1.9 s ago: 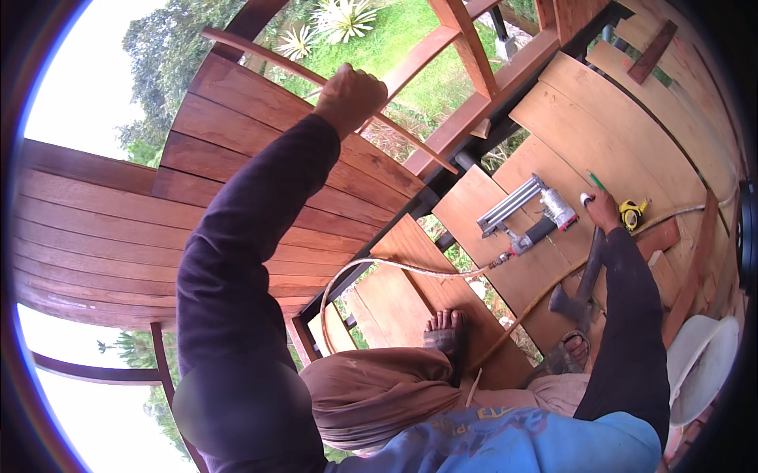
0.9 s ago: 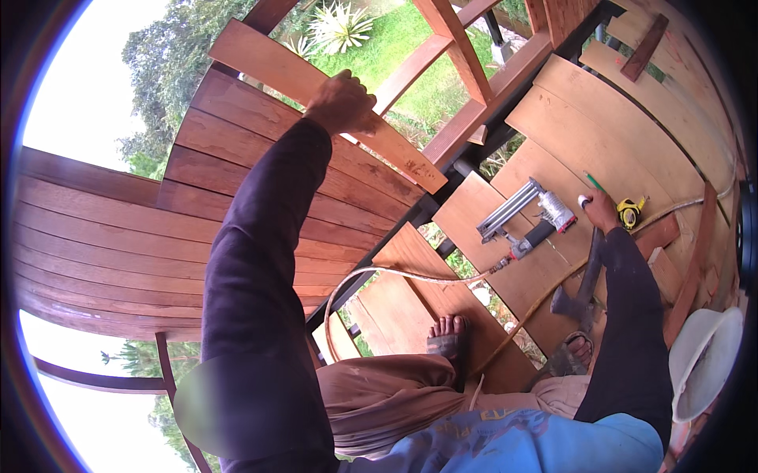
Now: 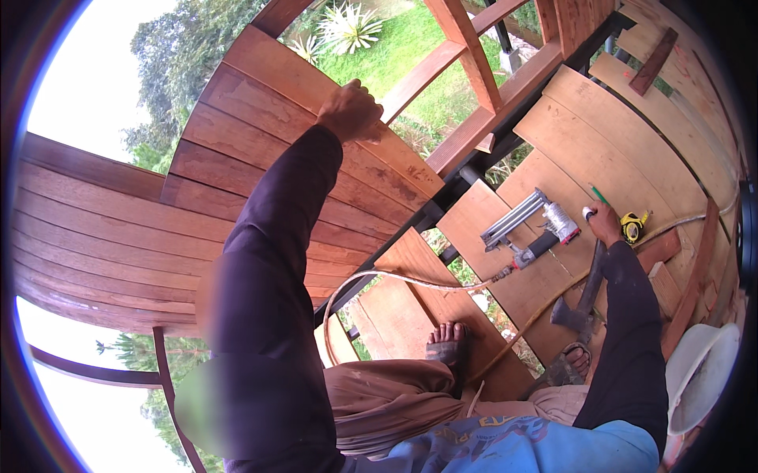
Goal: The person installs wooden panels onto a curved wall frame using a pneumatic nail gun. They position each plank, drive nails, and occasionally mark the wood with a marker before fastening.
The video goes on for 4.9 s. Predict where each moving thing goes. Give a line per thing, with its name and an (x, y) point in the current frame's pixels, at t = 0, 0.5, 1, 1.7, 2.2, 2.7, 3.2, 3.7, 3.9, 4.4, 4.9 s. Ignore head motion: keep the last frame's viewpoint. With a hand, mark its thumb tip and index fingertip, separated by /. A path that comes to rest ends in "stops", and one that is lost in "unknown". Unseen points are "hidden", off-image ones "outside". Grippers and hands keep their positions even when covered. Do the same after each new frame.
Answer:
reddish-brown wooden plank: (335, 105) (336, 104) (336, 103) (337, 105) (336, 104) (336, 103) (335, 104) (334, 103) (335, 102) (387, 109) (466, 138)
left hand: (374, 140)/(365, 118) (376, 141)/(365, 119) (373, 131)/(365, 121) (370, 134)/(364, 115) (373, 139)/(365, 117) (375, 136)/(367, 119) (371, 125)/(365, 118) (372, 133)/(364, 119) (372, 129)/(364, 119) (435, 110)/(410, 101) (425, 138)/(400, 143)
right hand: (588, 211)/(593, 211) (589, 213)/(592, 211) (587, 212)/(592, 211) (587, 212)/(592, 211) (587, 211)/(593, 210) (587, 212)/(592, 211) (589, 213)/(593, 211) (589, 212)/(593, 210) (589, 213)/(593, 211) (587, 209)/(590, 208) (543, 175)/(544, 159)

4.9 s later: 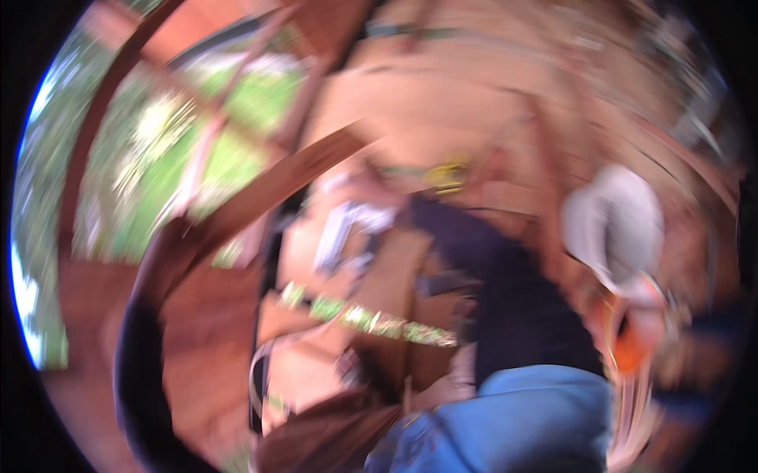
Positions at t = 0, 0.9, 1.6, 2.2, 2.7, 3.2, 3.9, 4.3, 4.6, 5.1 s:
reddish-brown wooden plank: (243, 207) (331, 145) (356, 138) (304, 114) (221, 156) (147, 204) (151, 229) (145, 233) (138, 232) (152, 231)
left hand: (211, 228)/(198, 241) (317, 193)/(322, 188) (352, 160)/(343, 138) unknown
right hand: (336, 190)/(332, 174) (342, 107)/(352, 113) (375, 104)/(353, 114) (337, 106)/(312, 122) (274, 191)/(273, 169) (185, 217)/(182, 211) (182, 219)/(188, 234) (182, 214)/(194, 240) (186, 221)/(195, 240) (198, 234)/(202, 215)

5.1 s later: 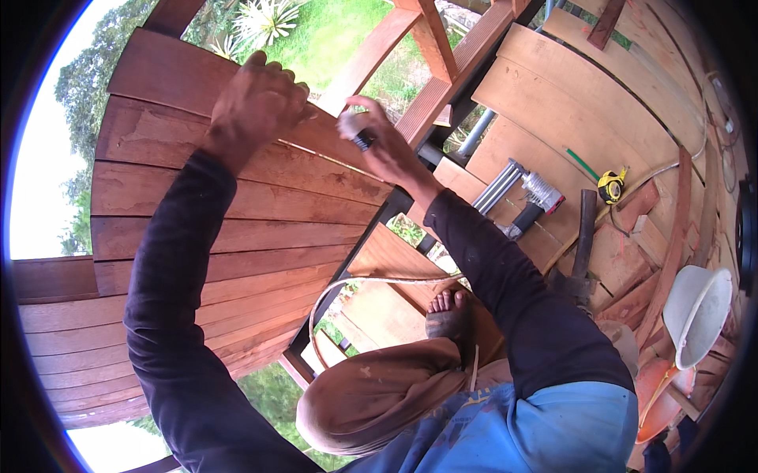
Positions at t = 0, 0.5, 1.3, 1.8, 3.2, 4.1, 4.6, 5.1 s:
right hand: (350, 131)/(354, 109) (397, 145)/(381, 153) stops

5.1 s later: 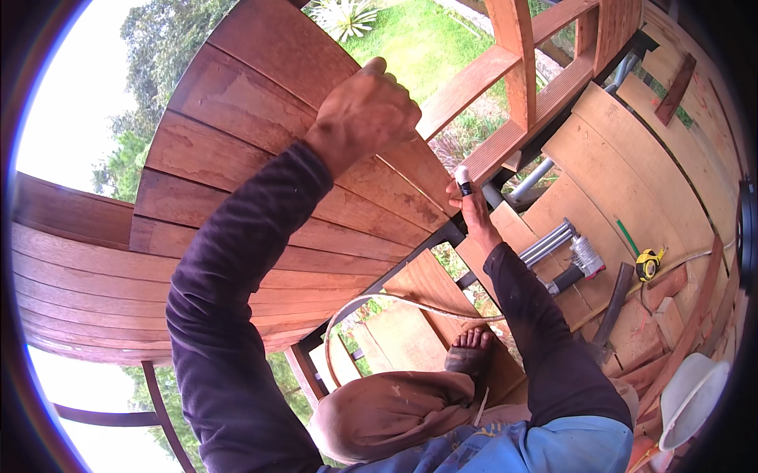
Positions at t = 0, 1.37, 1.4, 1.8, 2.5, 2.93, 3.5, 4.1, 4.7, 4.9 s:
left hand: (402, 131)/(388, 115) (400, 138)/(387, 120) (396, 133)/(387, 120) (382, 121)/(384, 119) (403, 135)/(390, 117) (397, 129)/(388, 118) (388, 120)/(391, 117) (403, 133)/(390, 113) (404, 127)/(400, 106) (412, 124)/(412, 100)
right hand: (463, 181)/(450, 179) (462, 188)/(451, 183) (462, 187)/(451, 182) (461, 188)/(450, 180) (461, 185)/(450, 181) (461, 190)/(451, 179) (461, 187)/(450, 180) (461, 189)/(451, 180) (543, 225)/(542, 223) (571, 256)/(576, 254)

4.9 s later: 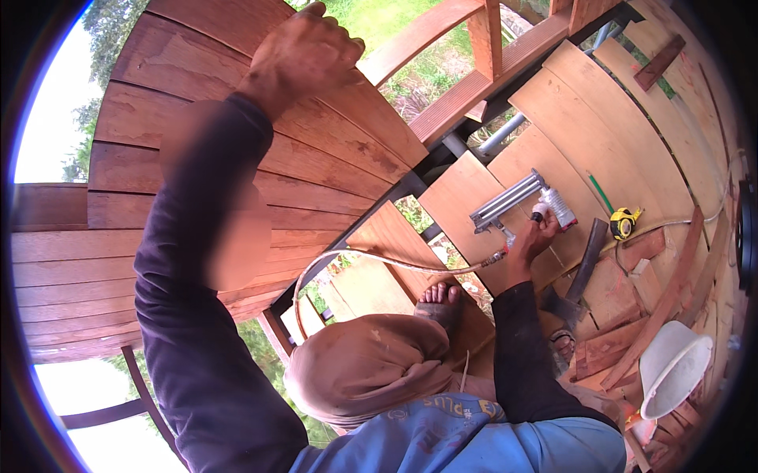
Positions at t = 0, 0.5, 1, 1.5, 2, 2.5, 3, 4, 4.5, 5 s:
reddish-brown wooden plank: (314, 59) (311, 61) (313, 59) (298, 56) (290, 54) (275, 45) (303, 48) (384, 64) (474, 131) (553, 112)
pneumatic nail gun: (527, 210) (525, 209) (522, 204) (518, 102) outside outside outside (571, 214) (568, 213) (562, 213)
left hand: (359, 68)/(358, 43) (345, 68)/(336, 48) (360, 64)/(353, 41) (372, 75)/(353, 59) (360, 53)/(359, 49) (358, 50)/(365, 32) (376, 63)/(369, 55) (373, 41)/(345, 22) (409, 73)/(387, 53) (504, 77)/(495, 70)
right hand: (540, 208)/(545, 206) (527, 226)/(535, 231) (531, 204)/(528, 209) (552, 120)/(533, 107) (428, 39)/outside (386, 48)/outside (489, 3)/outside (569, 216)/(566, 213) (571, 215)/(581, 215) (624, 209)/(632, 205)

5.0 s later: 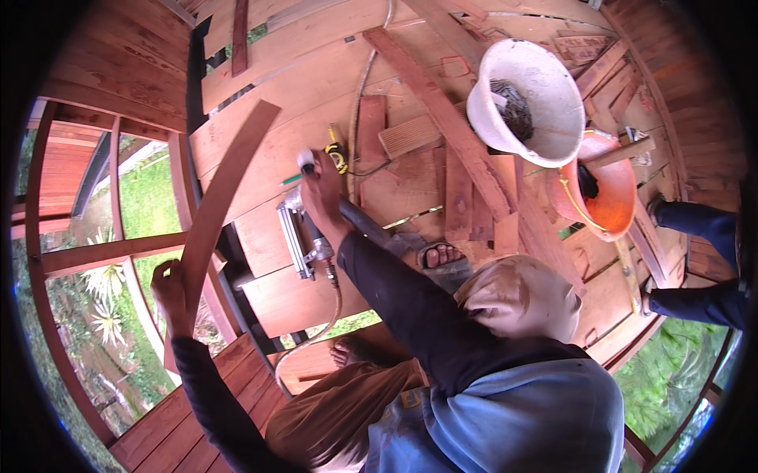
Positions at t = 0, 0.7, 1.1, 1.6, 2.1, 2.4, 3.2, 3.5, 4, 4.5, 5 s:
reddish-brown wooden plank: (207, 227) (268, 212) (261, 219) stops
long reddish-brown wooden plank: (448, 118) (428, 93) (435, 111) (430, 135) (252, 114) (104, 256) (129, 373) (134, 373) (136, 389) (133, 380) (142, 389)
left hand: (176, 262)/(173, 262) (267, 243)/(263, 237) (282, 238)/(273, 230) (313, 217)/(306, 208) (257, 173)/(249, 153) (149, 249)/(158, 231) (161, 373)/(158, 357) (165, 377)/(164, 370) (156, 386)/(167, 392) (166, 403)/(149, 394) (137, 390)/(123, 386)
right hand: (306, 166)/(306, 154) (420, 109)/(444, 88) (421, 102)/(438, 91) (417, 98)/(427, 98) (300, 113)/(293, 108) (187, 224)/(180, 228) (165, 342)/(165, 333) (169, 334)/(166, 339) (179, 357)/(176, 354) (174, 334)/(186, 340) (176, 344)/(187, 350)

